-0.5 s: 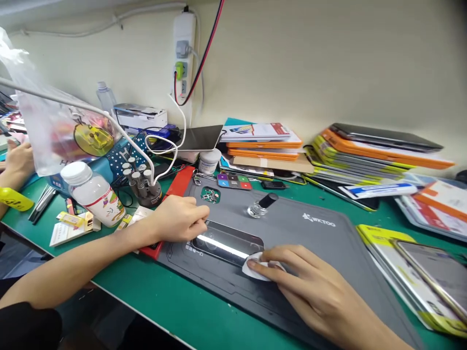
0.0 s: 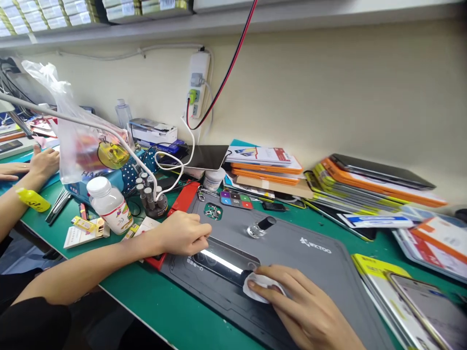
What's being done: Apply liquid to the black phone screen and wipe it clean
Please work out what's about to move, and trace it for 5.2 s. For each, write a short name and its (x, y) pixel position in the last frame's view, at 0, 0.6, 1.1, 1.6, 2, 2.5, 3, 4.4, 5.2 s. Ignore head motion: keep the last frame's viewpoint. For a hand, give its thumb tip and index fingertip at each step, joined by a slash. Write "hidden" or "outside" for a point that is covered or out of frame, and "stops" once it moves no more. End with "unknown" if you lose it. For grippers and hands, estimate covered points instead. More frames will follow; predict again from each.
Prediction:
white cleaning wipe: (261, 288) (262, 284) (266, 285) (270, 286) (273, 286) (271, 287) (266, 283) (270, 277) (263, 277)
left hand: (202, 236)/(197, 239) (204, 237)/(199, 240) (211, 241)/(202, 242) (207, 237)/(200, 240) (204, 229)/(198, 235) (206, 228)/(200, 236) (205, 229)/(200, 235) (205, 230)/(201, 236) (204, 235)/(197, 238)

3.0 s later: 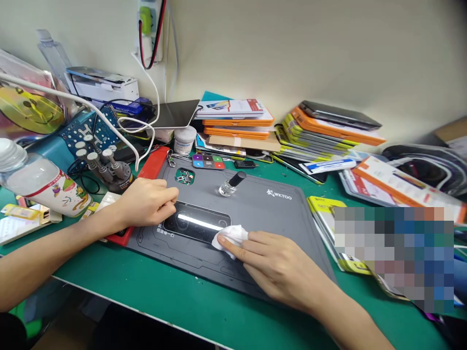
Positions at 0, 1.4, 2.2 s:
right hand: (240, 252)/(218, 241) (246, 243)/(221, 232) (242, 240)/(217, 230)

